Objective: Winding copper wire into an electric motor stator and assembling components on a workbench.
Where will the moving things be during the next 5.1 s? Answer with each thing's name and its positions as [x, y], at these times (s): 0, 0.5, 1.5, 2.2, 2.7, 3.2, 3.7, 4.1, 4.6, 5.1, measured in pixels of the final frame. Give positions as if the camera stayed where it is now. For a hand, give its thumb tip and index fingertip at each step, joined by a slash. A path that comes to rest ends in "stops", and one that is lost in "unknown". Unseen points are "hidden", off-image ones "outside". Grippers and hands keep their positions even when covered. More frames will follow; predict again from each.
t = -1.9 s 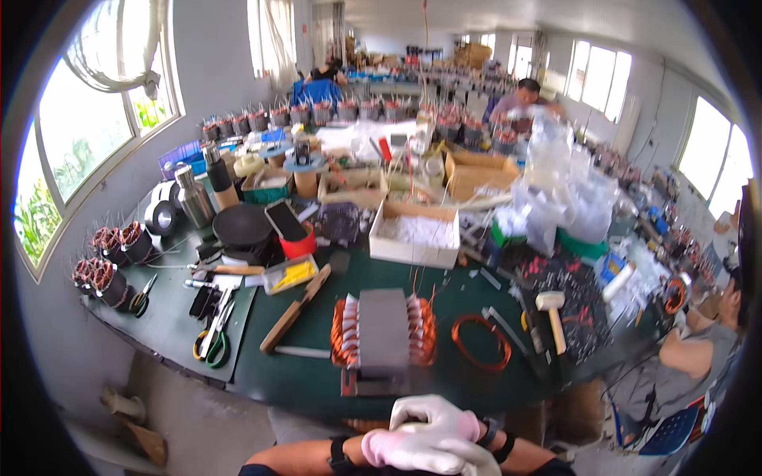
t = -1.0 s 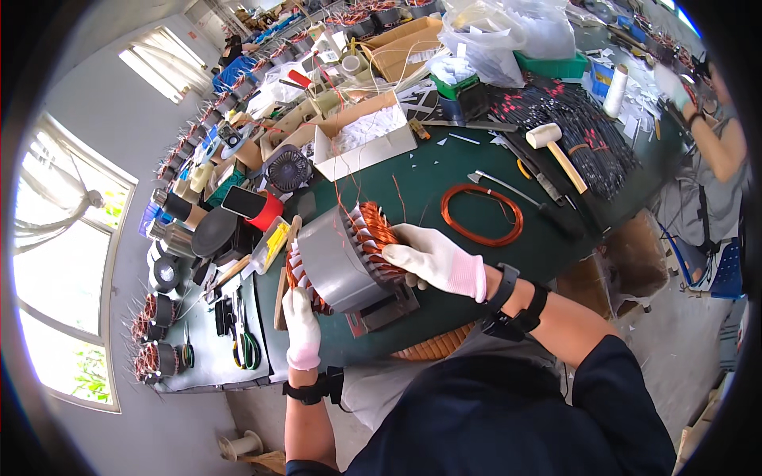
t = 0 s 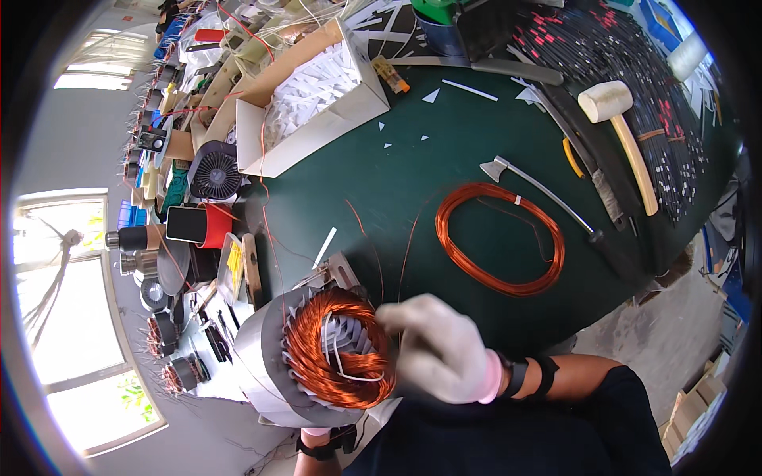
grey motor stator with copper windings: [312, 355] [318, 334] [297, 368] stops
coil of copper wire: [499, 238] [499, 238] [498, 223] [379, 434] [368, 434] [348, 449] [382, 419] [389, 434] [370, 437] [395, 402]
left hand: [282, 405]/[295, 360] [281, 348]/[279, 311] [271, 390]/[272, 374] [309, 474]/[335, 467] [272, 444]/[327, 462] [273, 468]/[313, 468] [335, 448]/[340, 414] [328, 457]/[351, 441] [311, 453]/[346, 462] [323, 465]/[360, 463]
right hand: [400, 356]/[383, 313] [339, 241]/[334, 233] [516, 186]/[521, 181] [440, 455]/[419, 459] [461, 387]/[471, 387] [592, 292]/[576, 295] [432, 375]/[405, 361] [428, 406]/[397, 398] [406, 424]/[356, 437] [436, 418]/[430, 421]

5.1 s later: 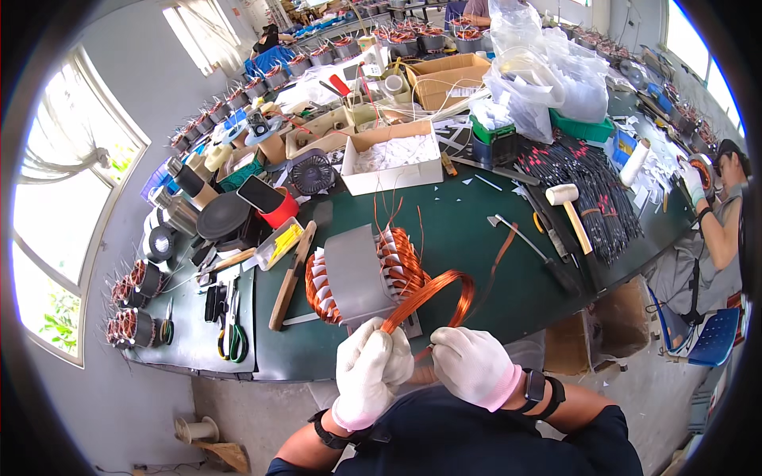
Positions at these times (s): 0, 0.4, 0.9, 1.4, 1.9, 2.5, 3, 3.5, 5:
coil of copper wire: [426, 312] [441, 316] [422, 313] [424, 315] [408, 348] [417, 345] [439, 325] [414, 314] [420, 271]
left hand: [374, 326]/[395, 347] [404, 333]/[417, 355] [350, 321]/[374, 340] [361, 319]/[382, 337] [395, 343]/[397, 333] [390, 334]/[390, 325] [397, 334]/[392, 319] [366, 352]/[358, 320] [297, 295]/[314, 282]
right hand: [438, 364]/[437, 357] [466, 335]/[469, 336] [635, 311]/[630, 312] [522, 316]/[531, 292] [416, 335]/[385, 307] [422, 326]/[414, 308] [416, 377]/[419, 370] [418, 372]/[388, 288] [422, 306]/[430, 270]

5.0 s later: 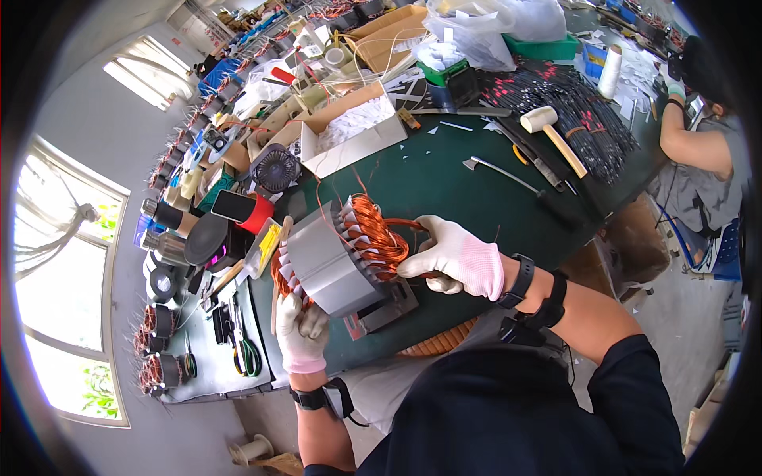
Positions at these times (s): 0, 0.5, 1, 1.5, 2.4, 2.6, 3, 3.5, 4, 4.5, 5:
grey motor stator with copper windings: [337, 258] [336, 260] [338, 259] [344, 259] [355, 263] [365, 260] [362, 256] [365, 253] [364, 256] [390, 254] [362, 272]
left hand: [282, 296]/[297, 277] [282, 287]/[310, 266] [282, 284]/[303, 261] [328, 291]/[330, 257] [320, 272]/[324, 275] [333, 283]/[321, 277] [325, 271]/[329, 268] [331, 281]/[328, 277] [333, 278]/[331, 263] [344, 289]/[331, 289] [348, 293]/[334, 288]
right hand: [406, 276]/[413, 234] [398, 272]/[402, 242] [390, 282]/[387, 257] [397, 283]/[386, 244] [408, 231]/[407, 233] [407, 238]/[397, 238] [399, 228]/[401, 217] [392, 225]/[394, 216] [402, 229]/[389, 220] [453, 207]/[447, 203] [389, 246]/[384, 231]

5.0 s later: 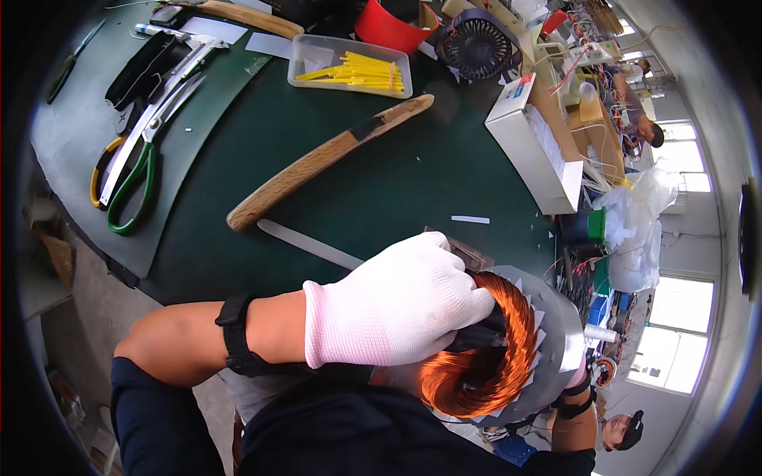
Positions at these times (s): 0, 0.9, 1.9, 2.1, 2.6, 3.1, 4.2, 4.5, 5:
grey motor stator with copper windings: [506, 347] [513, 338] [469, 327] [447, 313] [445, 308] [462, 292] [442, 298] [457, 318] [473, 324]
black-handled blade tool: [558, 314] [558, 314] [558, 314] [558, 314] [558, 314] [557, 322] [519, 352] stops
left hand: [450, 329]/[457, 318] [455, 313]/[477, 304] [419, 298]/[425, 292] [408, 283]/[413, 278] [417, 278]/[410, 267] [431, 262]/[431, 258] [411, 255]/[413, 252] [413, 276]/[411, 282] [413, 288]/[423, 293]
right hand: [514, 325]/[500, 282] [561, 312]/[551, 279] [519, 309]/[523, 285] [521, 335]/[536, 322] [541, 313]/[556, 301] [550, 321]/[553, 319] [497, 360]/[511, 359] [496, 360]/[509, 358] [493, 366]/[508, 361]

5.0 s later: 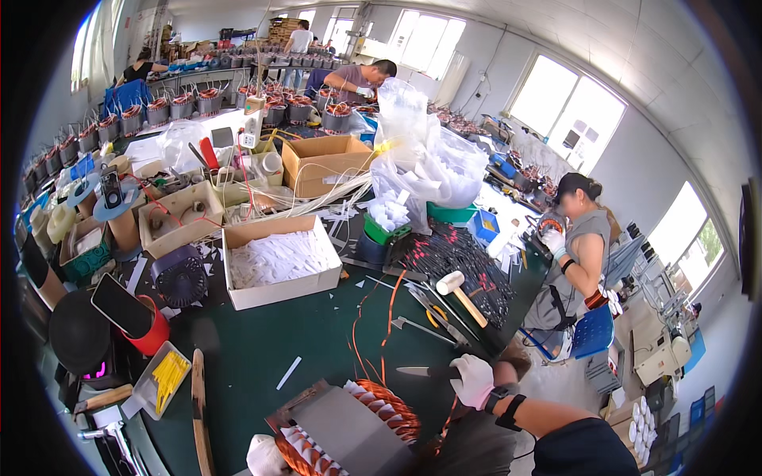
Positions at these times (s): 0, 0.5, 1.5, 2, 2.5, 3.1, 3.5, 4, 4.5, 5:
grey motor stator with copper windings: [345, 433] [339, 437] [373, 408] [382, 404] [375, 405] [379, 402] [380, 404] [381, 404] [389, 400] [381, 408]
left hand: [292, 455]/[292, 457] [285, 449]/[290, 446] [317, 446]/[313, 444] [316, 445]/[312, 445] [313, 446]/[305, 445] [307, 439]/[294, 418] [308, 437]/[301, 423] [312, 437]/[303, 417] stops
right hand: [451, 383]/[454, 371] [450, 389]/[452, 375] [432, 366]/[415, 357] [469, 355]/[459, 348] [454, 366]/[438, 358] [463, 355]/[451, 347] [452, 370]/[428, 353] [458, 359]/[448, 350] [476, 347]/[468, 340] [444, 371]/[430, 366]

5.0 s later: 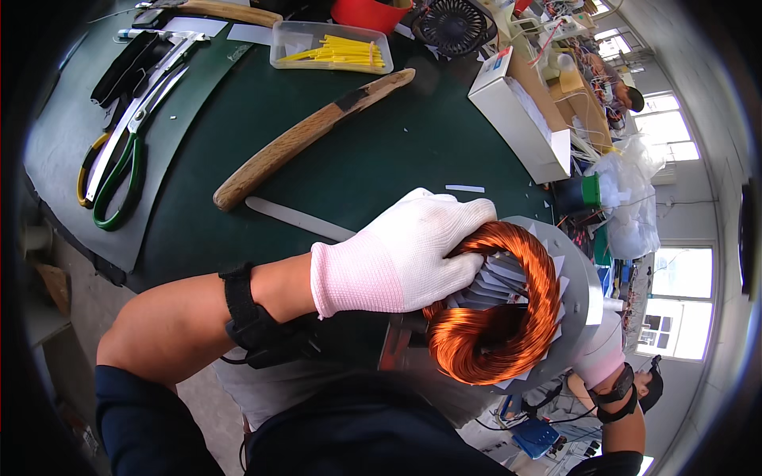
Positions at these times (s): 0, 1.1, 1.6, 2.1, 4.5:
grey motor stator with copper windings: [518, 303] [512, 303] [463, 283] [420, 268] [413, 273]
left hand: [472, 262]/[480, 238] [472, 258]/[482, 233] [430, 248]/[438, 234] [378, 212]/[362, 232] [357, 203]/[370, 215]
right hand: [559, 329]/[555, 314] [565, 339]/[576, 328] [513, 243]/[514, 253] [490, 235]/[483, 243] [482, 249]/[471, 260]

